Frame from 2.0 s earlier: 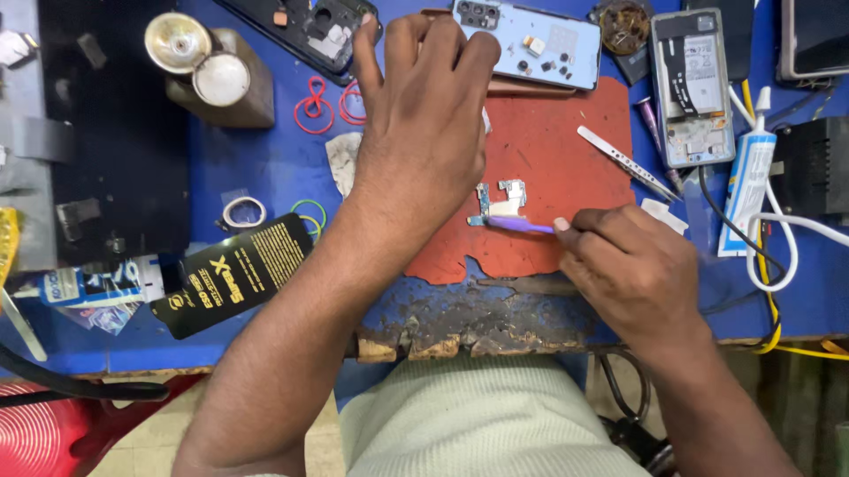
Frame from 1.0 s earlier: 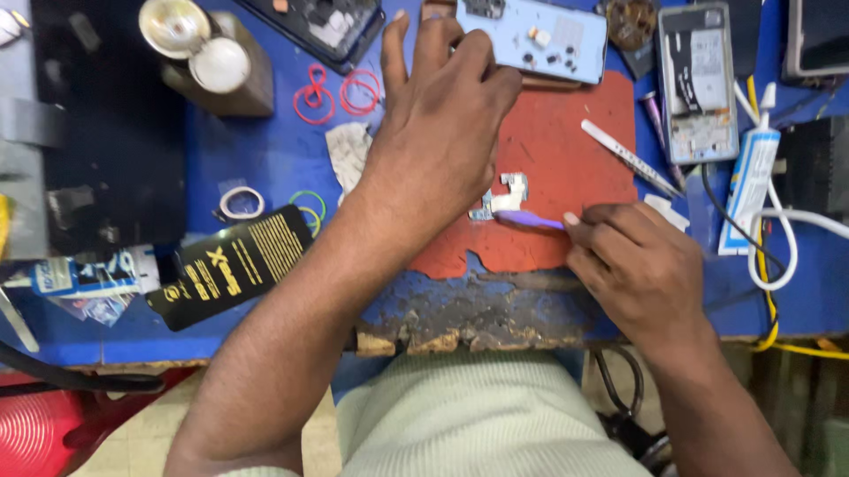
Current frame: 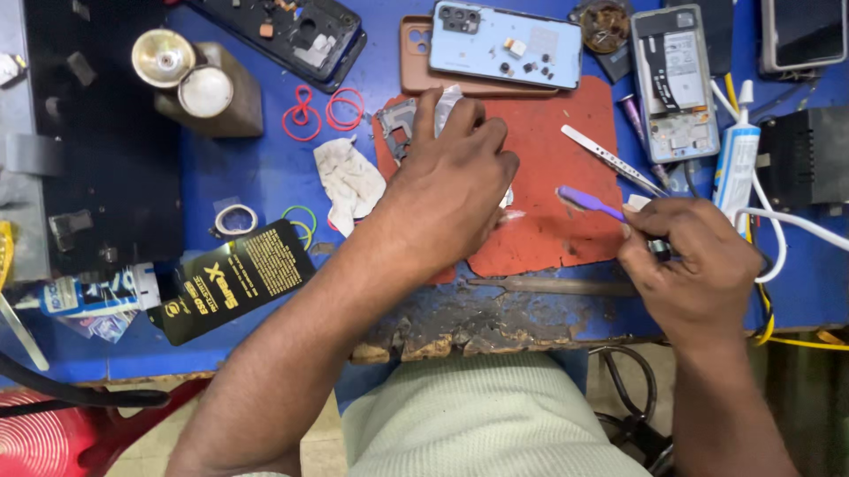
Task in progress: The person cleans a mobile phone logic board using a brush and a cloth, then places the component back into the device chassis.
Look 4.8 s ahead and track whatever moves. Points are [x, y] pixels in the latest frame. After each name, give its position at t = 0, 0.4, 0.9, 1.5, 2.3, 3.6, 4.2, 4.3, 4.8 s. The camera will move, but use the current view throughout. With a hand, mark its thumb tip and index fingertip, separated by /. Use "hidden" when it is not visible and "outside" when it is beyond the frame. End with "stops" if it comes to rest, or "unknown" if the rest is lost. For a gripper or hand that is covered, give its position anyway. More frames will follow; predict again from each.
purple toothbrush: [606, 209] [623, 201] [507, 29] [163, 57] [548, 239] [532, 246] [527, 229] [530, 226] [524, 209]
phone logic board: [507, 199] [515, 216] [496, 221] stops
left hand: [490, 202]/[494, 179] [511, 203]/[523, 202] [467, 150]/[479, 154] [478, 131]/[498, 112] [463, 148]/[473, 116] [480, 236]/[473, 143] stops
right hand: [623, 219]/[638, 223] [642, 220]/[656, 223] [557, 74]/[573, 38] [232, 61]/[241, 53] [584, 267]/[572, 247] [558, 282]/[554, 261] [553, 263]/[551, 251] [558, 266]/[550, 241] [568, 234]/[556, 212]

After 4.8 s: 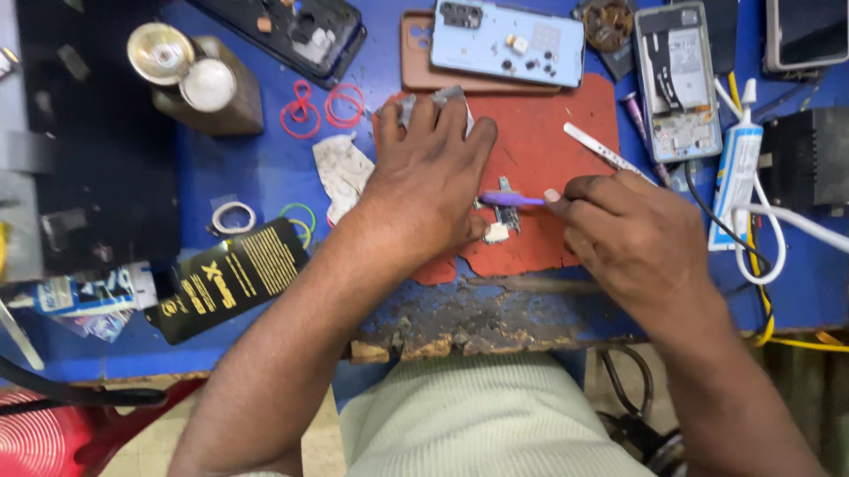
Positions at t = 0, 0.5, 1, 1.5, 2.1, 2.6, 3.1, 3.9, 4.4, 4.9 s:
purple toothbrush: [525, 200] [527, 201] [519, 199] [514, 204] [544, 231] [536, 223] [533, 221] [541, 228] [544, 235] [538, 217]
right hand: [569, 225]/[558, 203] [571, 220]/[568, 208] [562, 216]/[558, 202] [552, 224]/[547, 212] [569, 253]/[571, 243] [561, 260]/[558, 242] [560, 261]/[554, 230] [566, 256]/[567, 254] [568, 264]/[568, 257] [563, 249]/[556, 232]

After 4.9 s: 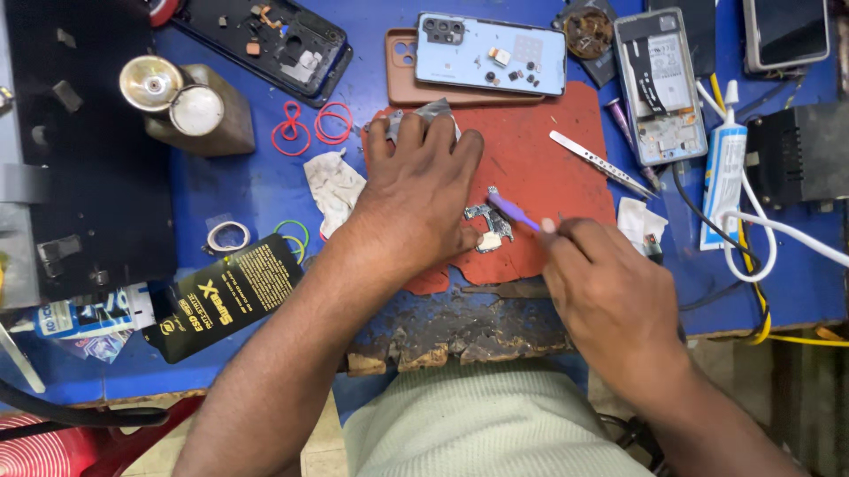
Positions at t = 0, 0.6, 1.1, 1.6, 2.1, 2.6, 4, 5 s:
purple toothbrush: [524, 219] [531, 245] [523, 224] [534, 244] [542, 214] [544, 222] [510, 223] [519, 227]
right hand: [550, 249]/[542, 233] [558, 284]/[551, 257] [549, 266]/[545, 242] [562, 273]/[559, 259] [574, 226]/[571, 211] [567, 231]/[574, 224] [538, 274]/[530, 238] [554, 262]/[544, 240]

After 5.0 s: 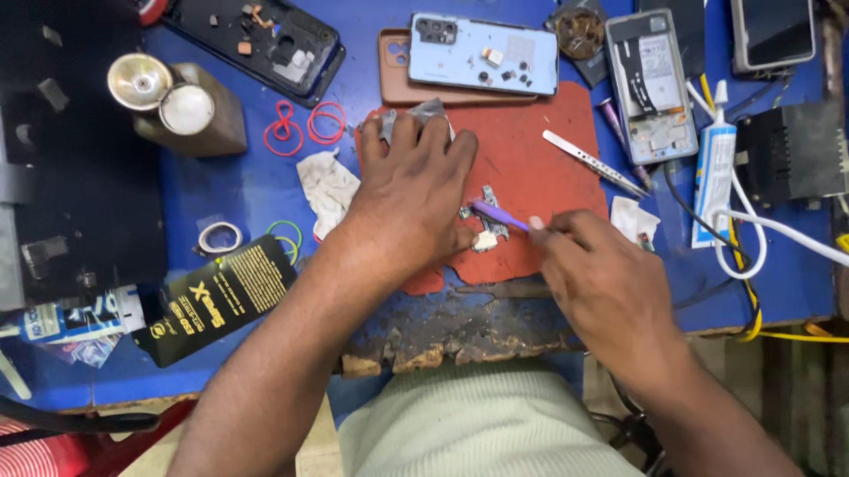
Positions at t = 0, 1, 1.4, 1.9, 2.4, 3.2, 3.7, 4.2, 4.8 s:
purple toothbrush: [511, 221] [518, 203] [506, 209] [503, 201] [506, 196] [510, 194] [523, 190] [522, 199] [518, 190]
right hand: [546, 255]/[535, 234] [559, 207]/[547, 202] [548, 210]/[531, 198] [543, 200]/[535, 203] [560, 203]/[541, 194] [551, 210]/[536, 191] [552, 188]/[545, 184] [564, 213]/[544, 193] [547, 185]/[544, 188]

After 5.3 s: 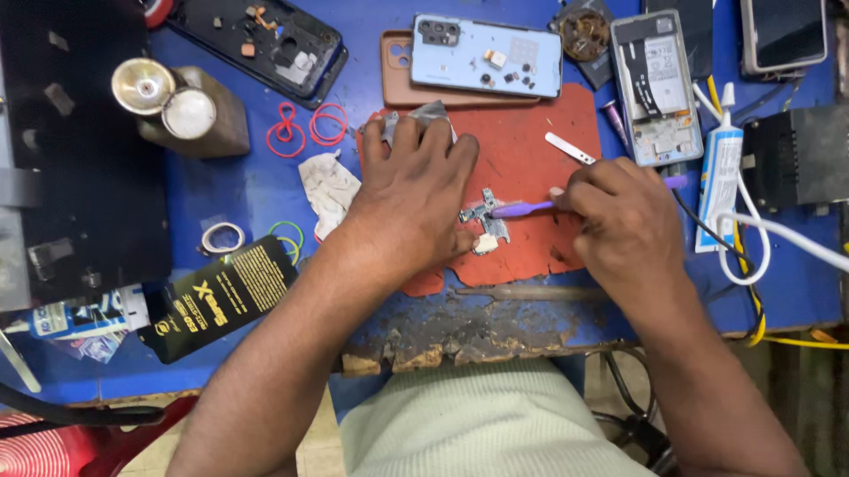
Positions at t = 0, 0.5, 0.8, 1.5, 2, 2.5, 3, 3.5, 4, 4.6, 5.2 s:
purple toothbrush: [536, 207] [551, 213] [533, 222] [533, 233] [536, 235] [612, 184] [616, 201] stops
phone logic board: [487, 220] [487, 220] [488, 216] [486, 222] [482, 219] [486, 218] [492, 219] [475, 224] [480, 208] [471, 212] [473, 212]
small white cloth: hidden hidden hidden hidden [647, 229] [647, 229] [649, 230] [505, 224] [484, 241] [474, 233] [470, 232]
left hand: [465, 242]/[463, 147] [467, 246]/[462, 150] [470, 243]/[466, 149] [463, 252]/[468, 158] [462, 248]/[465, 150] [461, 247]/[464, 157] [464, 244]/[470, 165] [466, 241]/[468, 149] stops
right hand: [568, 202]/[568, 207] [593, 212]/[573, 211] [567, 234]/[546, 216] [570, 240]/[552, 224] [561, 233]/[557, 238] [650, 218]/[620, 177] [649, 237]/[654, 225] [499, 258]/[491, 221] [500, 266]/[486, 220] [494, 262]/[473, 219] [493, 254]/[470, 216]

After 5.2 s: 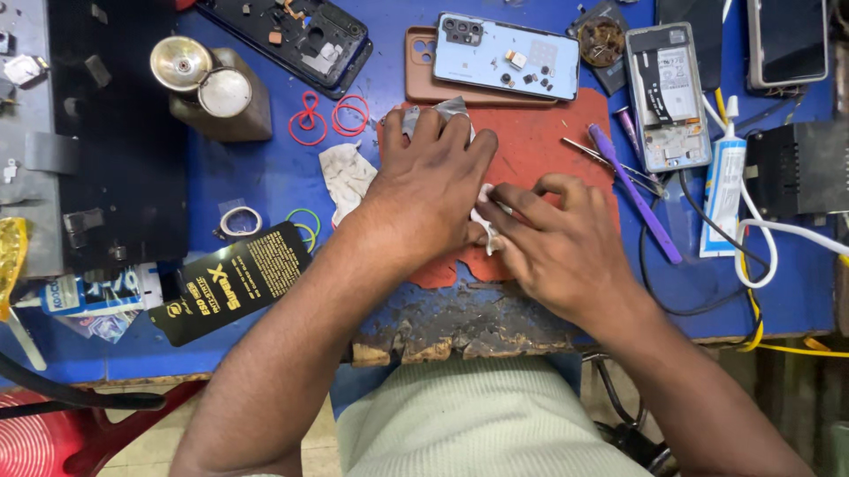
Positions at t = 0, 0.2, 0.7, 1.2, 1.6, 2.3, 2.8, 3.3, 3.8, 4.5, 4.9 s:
small white cloth: [486, 219] [488, 216] [500, 212] [500, 220] [491, 208] [494, 232] [549, 206] [533, 210] [494, 235] [600, 225] [516, 231]
left hand: [473, 236]/[477, 144] [475, 235]/[477, 141] [478, 235]/[480, 139] [473, 235]/[479, 139] [474, 234]/[483, 142] [477, 231]/[485, 141] [476, 221]/[483, 141] [473, 218]/[487, 148] [472, 230]/[489, 152] [469, 202]/[486, 145] [477, 211]/[490, 183]
right hand: [498, 247]/[478, 208] [506, 246]/[486, 206] [511, 249]/[509, 207] [501, 257]/[495, 210] [505, 243]/[495, 198] [501, 261]/[497, 223] [570, 210]/[569, 193] [553, 218]/[564, 203] [520, 250]/[506, 235] [604, 222]/[612, 227] [529, 250]/[528, 235]

